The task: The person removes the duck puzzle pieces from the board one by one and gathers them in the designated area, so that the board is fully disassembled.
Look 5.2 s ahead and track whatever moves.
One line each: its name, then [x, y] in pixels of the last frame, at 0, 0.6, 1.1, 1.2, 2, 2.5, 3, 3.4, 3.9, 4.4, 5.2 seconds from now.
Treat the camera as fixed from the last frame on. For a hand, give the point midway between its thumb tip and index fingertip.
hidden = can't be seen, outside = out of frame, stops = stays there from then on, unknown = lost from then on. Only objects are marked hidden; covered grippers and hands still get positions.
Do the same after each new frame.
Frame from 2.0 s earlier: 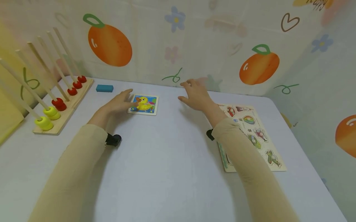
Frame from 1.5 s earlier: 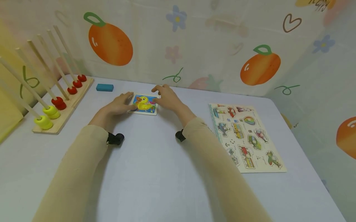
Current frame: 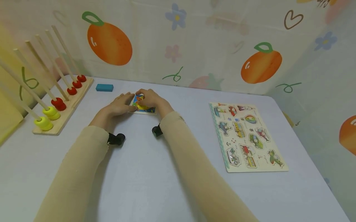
blue jigsaw piece with orange duck beak: [138, 97] [138, 98] [138, 98] [138, 98] [138, 97] [139, 97] [140, 96] [141, 94] [158, 91] [173, 93] [171, 98]
right hand: [134, 98] [135, 98] [135, 98] [135, 97] [136, 97] [136, 97] [139, 94] [140, 92] [156, 88] [170, 91] [169, 95]

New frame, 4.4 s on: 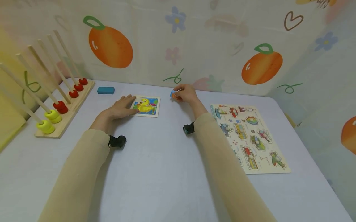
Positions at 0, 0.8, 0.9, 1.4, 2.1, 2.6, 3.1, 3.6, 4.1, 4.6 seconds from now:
right hand: [171, 93] [170, 97] [169, 97] [169, 98] [170, 99] [169, 94] [159, 93] [149, 95] [142, 98] [140, 100]

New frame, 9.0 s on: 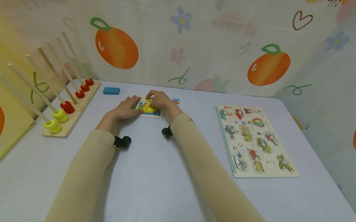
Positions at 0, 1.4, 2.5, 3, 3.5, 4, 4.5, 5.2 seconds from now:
jigsaw piece with yellow duck head: [150, 102] [150, 102] [150, 100] [158, 94] [177, 93] [186, 97] [188, 101] [187, 101]
right hand: [146, 102] [145, 102] [148, 98] [156, 92] [174, 91] [184, 96] [186, 100] [185, 101]

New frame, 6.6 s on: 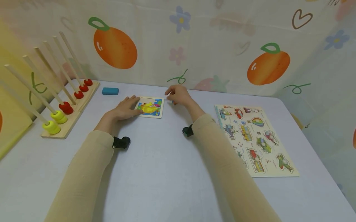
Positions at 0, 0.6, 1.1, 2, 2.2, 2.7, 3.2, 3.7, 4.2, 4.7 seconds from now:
blue corner jigsaw piece with pink tab: [159, 102] [159, 102] [157, 102] [157, 103] [157, 103] [157, 102] [158, 100] [157, 100] [157, 100] [161, 95]
right hand: [163, 97] [155, 101] [152, 104] [153, 105] [153, 105] [153, 104] [153, 101] [152, 101] [153, 99] [157, 93]

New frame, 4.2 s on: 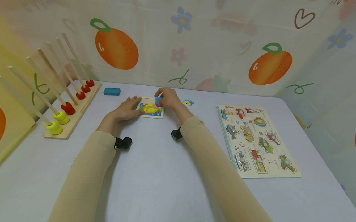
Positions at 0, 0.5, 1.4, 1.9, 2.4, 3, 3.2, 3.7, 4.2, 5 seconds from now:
blue corner jigsaw piece with pink tab: [159, 100] [162, 95] [194, 93] [200, 100] [199, 103] stops
right hand: [154, 99] [158, 94] [189, 92] [197, 98] [196, 101] [195, 102] [195, 102] [197, 97] [189, 92] [157, 99]

